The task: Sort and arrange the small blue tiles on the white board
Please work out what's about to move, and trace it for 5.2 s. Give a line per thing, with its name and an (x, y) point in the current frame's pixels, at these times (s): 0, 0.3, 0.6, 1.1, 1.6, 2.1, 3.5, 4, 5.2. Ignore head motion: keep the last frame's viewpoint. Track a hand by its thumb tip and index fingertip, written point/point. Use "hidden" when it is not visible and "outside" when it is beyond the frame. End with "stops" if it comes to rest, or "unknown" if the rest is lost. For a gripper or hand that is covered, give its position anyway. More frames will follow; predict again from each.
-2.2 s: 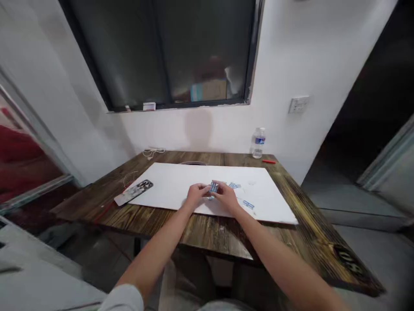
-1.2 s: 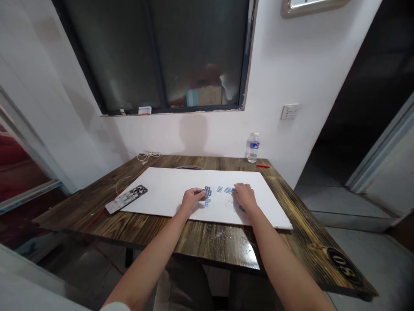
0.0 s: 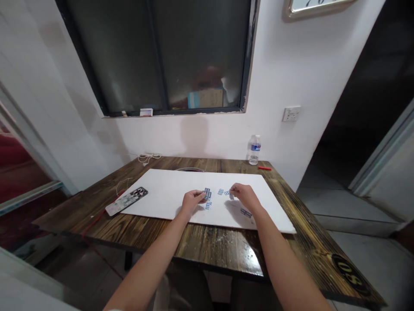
bunch of small blue tiles: (207, 194) (208, 194) (208, 194) (208, 195) (209, 194) (209, 195) (212, 200) (213, 200) (200, 189)
small blue tile: (231, 195) (224, 195) (223, 196) (222, 203) (218, 207) (220, 208) (214, 199) (215, 199) hidden
left hand: (208, 194)/(205, 194) (208, 194)/(206, 195) (208, 194)/(206, 195) (209, 194)/(206, 195) (209, 195)/(206, 195) (209, 194)/(206, 195) (213, 199)/(211, 200) (213, 201)/(211, 202) (200, 189)/(198, 190)
right hand: (231, 191)/(231, 193) (223, 191)/(224, 192) (223, 190)/(223, 194) (224, 199)/(219, 199) (219, 210)/(217, 203) (221, 203)/(218, 205) (216, 195)/(216, 197) (215, 195)/(214, 195) (211, 211)/(209, 207)

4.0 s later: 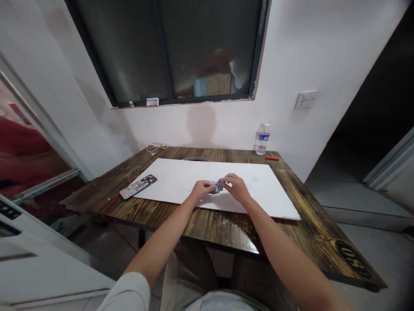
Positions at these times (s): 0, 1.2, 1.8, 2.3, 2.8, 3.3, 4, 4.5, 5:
bunch of small blue tiles: (218, 187) (205, 176) (207, 177) (209, 179) (214, 181) (215, 183) (217, 185) (216, 182) (211, 179)
small blue tile: hidden (215, 192) (220, 189) (222, 184) (216, 182) (216, 183) hidden hidden hidden
left hand: (218, 187)/(216, 189) (205, 176)/(203, 177) (208, 177)/(205, 179) (209, 178)/(206, 179) (214, 181)/(211, 182) (215, 183)/(213, 183) (216, 184)/(215, 185) (215, 181)/(212, 183) (210, 178)/(208, 180)
right hand: (220, 182)/(218, 182) (216, 197)/(214, 193) (221, 191)/(219, 191) (225, 186)/(222, 186) (218, 182)/(220, 180) (217, 181)/(221, 184) (217, 182)/(218, 185) (222, 177)/(221, 181) (248, 202)/(253, 197)

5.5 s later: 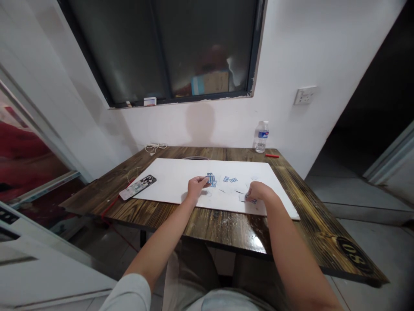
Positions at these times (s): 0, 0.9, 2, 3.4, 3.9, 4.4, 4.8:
small blue tile: (250, 199) (218, 182) hidden hidden hidden hidden hidden
right hand: (249, 201)/(251, 198) (218, 181)/(221, 184) (239, 181)/(234, 176) (235, 183)/(230, 183) (237, 181)/(232, 178) (239, 183)/(238, 184) (236, 183)/(237, 184)

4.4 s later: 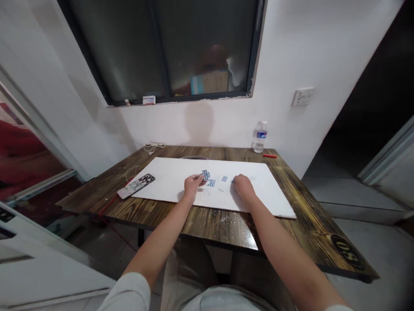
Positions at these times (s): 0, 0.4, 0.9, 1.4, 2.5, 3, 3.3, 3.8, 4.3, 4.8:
bunch of small blue tiles: (206, 175) (206, 175) (207, 176) (207, 176) (213, 180) (212, 179) (199, 172) (201, 173) (203, 173) (204, 175)
small blue tile: (233, 181) (233, 182) (233, 181) (231, 175) (215, 180) hidden hidden hidden hidden hidden
left hand: (205, 175)/(204, 176) (205, 175)/(204, 176) (206, 175)/(204, 176) (207, 175)/(205, 178) (213, 180)/(212, 182) (211, 178)/(209, 180) (197, 171)/(197, 173) (200, 172)/(199, 174) (201, 173)/(200, 175) (204, 173)/(202, 175)
right hand: (238, 182)/(236, 184) (234, 182)/(235, 184) (236, 181)/(236, 182) (231, 173)/(231, 176) (218, 183)/(213, 182) (218, 182)/(212, 178) (216, 189)/(212, 181) (214, 189)/(211, 187) (219, 187)/(217, 186) (219, 187)/(217, 186)

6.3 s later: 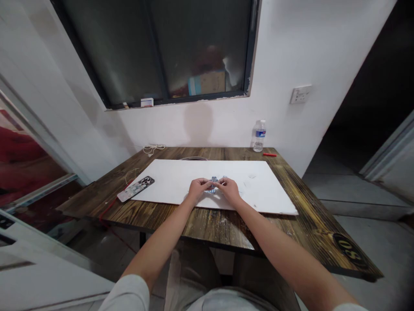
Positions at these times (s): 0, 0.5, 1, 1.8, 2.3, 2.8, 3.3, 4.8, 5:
small blue tile: (213, 191) (211, 190) (211, 192) (213, 189) (214, 180) (212, 182) (212, 181) hidden hidden
left hand: (213, 182)/(212, 183) (208, 177)/(206, 179) (207, 177)/(205, 179) (207, 177)/(205, 178) (211, 179)/(208, 182) (212, 181)/(210, 183) (211, 181)/(210, 183) (208, 178)/(207, 179) (210, 179)/(208, 180)
right hand: (213, 181)/(217, 186) (213, 192)/(214, 190) (214, 192)/(216, 193) (217, 191)/(212, 189) (216, 183)/(213, 184) (216, 184)/(210, 186) (216, 184)/(210, 184) (226, 184)/(226, 185) (227, 184)/(226, 185)

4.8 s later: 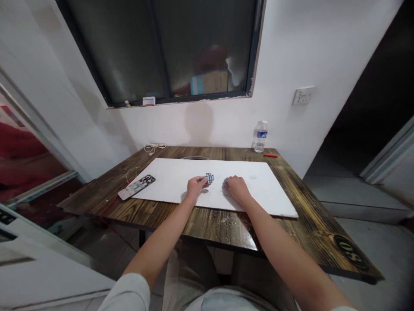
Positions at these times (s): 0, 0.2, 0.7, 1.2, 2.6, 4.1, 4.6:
bunch of small blue tiles: (210, 178) (211, 179) (212, 180) (212, 180) (209, 178) (217, 185) (218, 186)
small blue tile: (226, 181) (225, 181) (222, 175) (215, 179) hidden hidden hidden
left hand: (209, 177)/(207, 178) (211, 178)/(208, 179) (212, 180)/(209, 182) (212, 180)/(210, 182) (209, 177)/(207, 179) (217, 185)/(215, 186) (217, 186)/(216, 187)
right hand: (227, 184)/(227, 185) (228, 183)/(227, 185) (225, 178)/(222, 178) (217, 184)/(212, 184) (224, 187)/(220, 182) (218, 183)/(217, 183) (219, 185)/(216, 183)

